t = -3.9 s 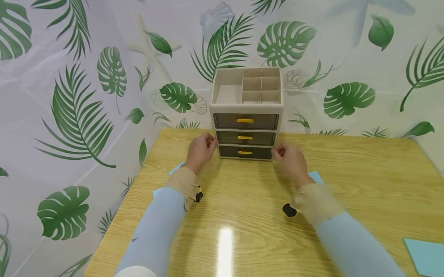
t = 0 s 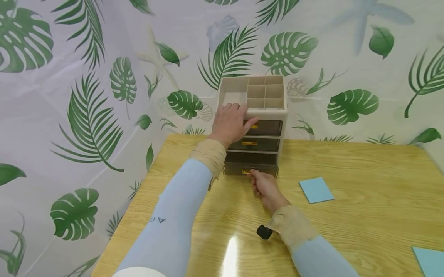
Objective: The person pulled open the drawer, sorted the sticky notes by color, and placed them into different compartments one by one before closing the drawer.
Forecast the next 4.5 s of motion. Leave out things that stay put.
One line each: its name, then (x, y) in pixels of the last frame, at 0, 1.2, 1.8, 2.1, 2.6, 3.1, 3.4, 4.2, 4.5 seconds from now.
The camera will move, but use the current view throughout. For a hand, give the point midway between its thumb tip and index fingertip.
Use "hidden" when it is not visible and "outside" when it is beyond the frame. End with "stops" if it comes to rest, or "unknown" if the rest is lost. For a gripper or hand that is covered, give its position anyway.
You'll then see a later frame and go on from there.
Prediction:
translucent gray drawer with yellow handle: (250, 167) (249, 177) stops
left hand: (254, 120) (255, 119) (255, 119) (255, 120) (255, 119) (253, 118) (239, 123) (227, 175) (228, 177)
right hand: (254, 170) (253, 181) (254, 184) (254, 184) (254, 184) (253, 189) (252, 191) (252, 201) (288, 194)

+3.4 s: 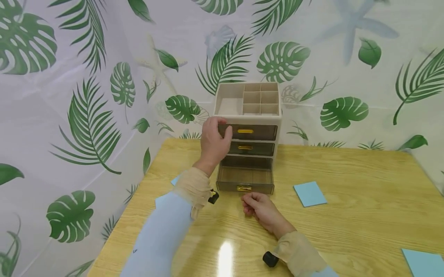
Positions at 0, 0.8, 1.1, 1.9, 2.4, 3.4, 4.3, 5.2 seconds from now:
blue sticky note pad: (310, 194) (310, 194) (310, 194) (307, 194) (307, 194) (307, 200) (308, 200) (303, 183)
left hand: (235, 127) (223, 178) (225, 180) stops
right hand: (248, 193) (248, 204) (283, 197) (312, 190) (312, 192) (313, 195) (313, 186) (309, 175)

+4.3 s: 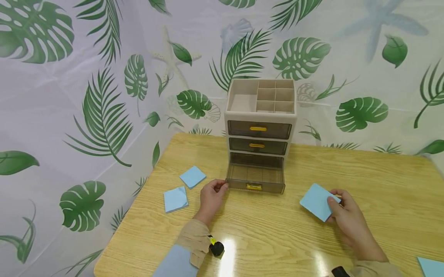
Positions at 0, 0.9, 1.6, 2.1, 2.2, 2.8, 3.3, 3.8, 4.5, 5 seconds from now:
blue sticky note pad: (320, 202) (316, 185) (301, 178) (284, 168) (279, 166) (260, 164) (252, 170) (244, 173) (241, 174) (241, 175)
right hand: (326, 189) (323, 177) (309, 173) (293, 161) (289, 159) (270, 155) (261, 160) (255, 162) stops

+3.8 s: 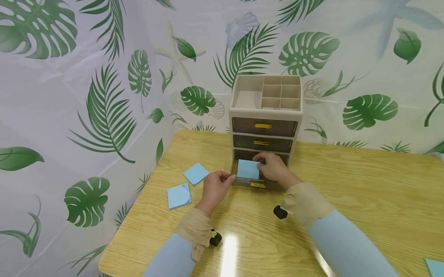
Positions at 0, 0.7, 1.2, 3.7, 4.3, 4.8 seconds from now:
left hand: (240, 173) (240, 174) (240, 174) (252, 191) (253, 193) (254, 195)

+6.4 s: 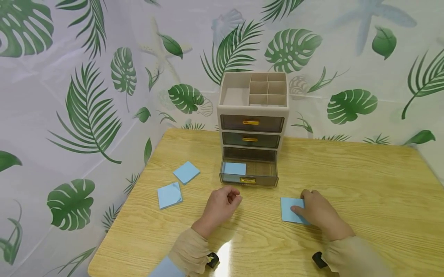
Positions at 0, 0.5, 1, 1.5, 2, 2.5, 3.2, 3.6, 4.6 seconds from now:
blue sticky note pad: (295, 210) (274, 208) (274, 209) (274, 209) (274, 209) (272, 202) (264, 186) (263, 189) (266, 197)
left hand: (247, 192) (255, 196) (258, 200) (258, 200) (258, 201) (257, 198) (259, 189) (258, 193) (259, 196)
right hand: (298, 199) (278, 196) (278, 199) (278, 199) (279, 199) (275, 190) (274, 183) (271, 185) (271, 179)

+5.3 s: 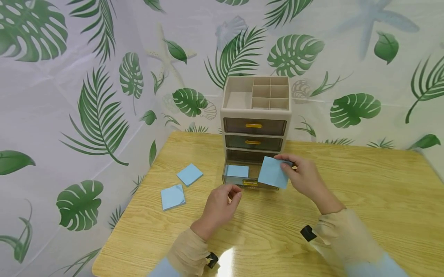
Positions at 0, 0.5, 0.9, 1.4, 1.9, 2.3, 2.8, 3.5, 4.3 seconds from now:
blue sticky note pad: (274, 172) (270, 163) (266, 167) (263, 171) (263, 173) stops
left hand: (247, 189) (238, 174) (240, 173) (237, 173) stops
right hand: (280, 159) (275, 151) (270, 156) (268, 161) (266, 163) stops

